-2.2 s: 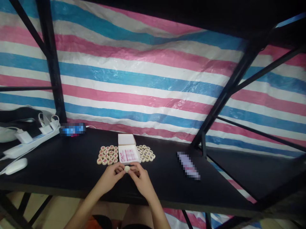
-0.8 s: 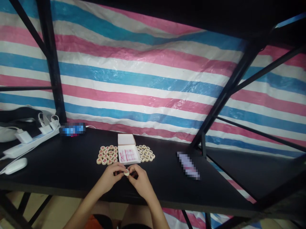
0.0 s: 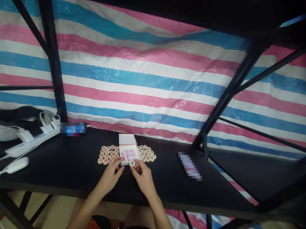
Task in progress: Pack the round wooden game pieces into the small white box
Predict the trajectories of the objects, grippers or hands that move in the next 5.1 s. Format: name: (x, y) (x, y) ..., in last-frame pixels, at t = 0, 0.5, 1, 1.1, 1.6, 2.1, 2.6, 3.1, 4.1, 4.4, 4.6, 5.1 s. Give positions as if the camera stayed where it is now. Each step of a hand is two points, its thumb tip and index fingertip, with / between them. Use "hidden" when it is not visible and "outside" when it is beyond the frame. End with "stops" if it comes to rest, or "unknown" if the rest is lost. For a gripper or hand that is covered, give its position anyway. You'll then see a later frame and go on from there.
round wooden piece with black character: (132, 163) (133, 147) stops
round wooden piece with black character: (144, 160) (144, 160) (144, 160) (144, 160) (144, 160) (142, 165) (127, 170) (128, 169) (128, 166) (127, 168) (128, 167) (127, 170)
left hand: (122, 166)/(126, 159) (124, 171)/(128, 165) (124, 171)/(128, 165) (124, 171)/(128, 165) (123, 170)/(128, 165) (126, 171)/(129, 171) (127, 171)/(130, 170) (127, 170)/(129, 172) (128, 168)/(129, 170) (127, 170)/(128, 170) (128, 169)/(129, 170) (126, 173)/(127, 164)
right hand: (132, 167)/(132, 163) (134, 149)/(135, 148) (133, 151)/(133, 152) (134, 150)/(133, 151) (149, 165)/(146, 160) (144, 169)/(141, 166) (128, 174)/(126, 169) (131, 171)/(127, 166) (129, 171)/(127, 167) (130, 169)/(126, 167) (131, 169)/(127, 166) (129, 170)/(128, 165)

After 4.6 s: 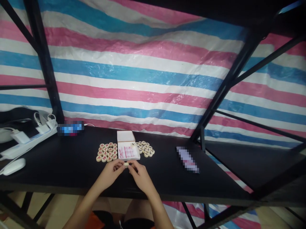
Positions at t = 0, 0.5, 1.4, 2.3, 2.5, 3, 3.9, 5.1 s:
round wooden piece with black character: (126, 164) (125, 167) (126, 165) (126, 165) (126, 166) (126, 165) (128, 147) (129, 145)
right hand: (129, 165)/(125, 163) (128, 167)/(126, 162) (129, 166)/(126, 165) (129, 168)/(127, 166) (129, 169)/(127, 168) (129, 168)/(126, 166) (128, 148)/(129, 146) (146, 159)/(143, 154)

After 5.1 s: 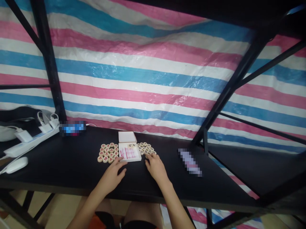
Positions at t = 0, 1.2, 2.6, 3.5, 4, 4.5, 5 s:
round wooden piece with black character: (147, 156) (128, 168) stops
right hand: (147, 160)/(145, 155) (128, 169)/(127, 168) (129, 166)/(128, 168) (130, 167)/(128, 167) (129, 171)/(127, 167) (129, 170)/(127, 168) (128, 170)/(126, 165)

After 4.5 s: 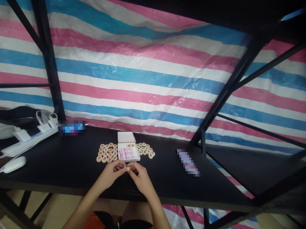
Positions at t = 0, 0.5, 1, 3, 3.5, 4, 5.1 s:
round wooden piece with black character: (128, 168) (126, 168) (127, 167) (125, 144) stops
round wooden piece with black character: (141, 153) (141, 153) (141, 153) (141, 153) (137, 162) (133, 173) (129, 169)
left hand: (127, 168)/(127, 168) (125, 171)/(127, 165) (125, 169)/(127, 167) (125, 153)/(130, 150) (125, 167)/(130, 165) (128, 168)/(130, 171) (127, 168)/(129, 172)
right hand: (128, 170)/(126, 168) (127, 169)/(125, 165) (129, 169)/(127, 168) (138, 163)/(133, 158) (143, 159)/(139, 156) unknown

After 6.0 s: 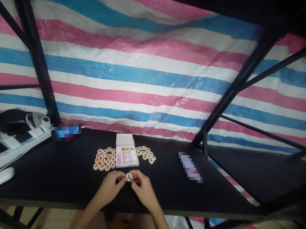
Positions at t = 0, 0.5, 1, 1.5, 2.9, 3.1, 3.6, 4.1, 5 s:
round wooden piece with black character: (129, 177) (130, 176) (129, 175) (129, 178) (121, 150) stops
round wooden piece with black character: (151, 161) (151, 161) (151, 161) (151, 161) (151, 161) (151, 161) (151, 161) (151, 161) (128, 173)
left hand: (126, 177)/(128, 179) (127, 177)/(129, 180) (126, 177)/(129, 179) (125, 178)/(129, 178) (125, 161)/(126, 161) (128, 183)/(132, 184) (124, 180)/(129, 176) (122, 178)/(127, 168) (125, 178)/(128, 178)
right hand: (131, 178)/(128, 174) (131, 174)/(129, 175) (130, 176)/(129, 175) (132, 180)/(128, 177) (150, 167)/(148, 163) (151, 167)/(151, 164) (143, 160)/(138, 156) (123, 154)/(120, 153) (131, 177)/(127, 170)

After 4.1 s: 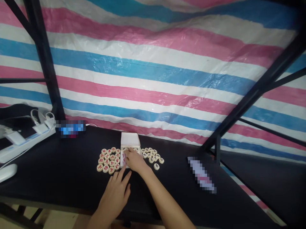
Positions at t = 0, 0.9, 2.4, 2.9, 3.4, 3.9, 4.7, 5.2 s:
round wooden piece with black character: (156, 167) (133, 178) (131, 182) (129, 190) (127, 189) (132, 185) stops
left hand: (126, 183)/(132, 172) (130, 184)/(134, 184) (128, 181)/(130, 182) (130, 183)/(131, 182) (128, 183)/(128, 184) (130, 182)/(132, 183) (132, 185)/(132, 183) (130, 185)/(133, 181)
right hand: (127, 156)/(124, 154) (136, 182)/(133, 175) (133, 183)/(131, 178) (134, 186)/(132, 192) (130, 191)/(130, 191) (131, 186)/(131, 184) (132, 185)/(132, 185) (131, 187)/(130, 177)

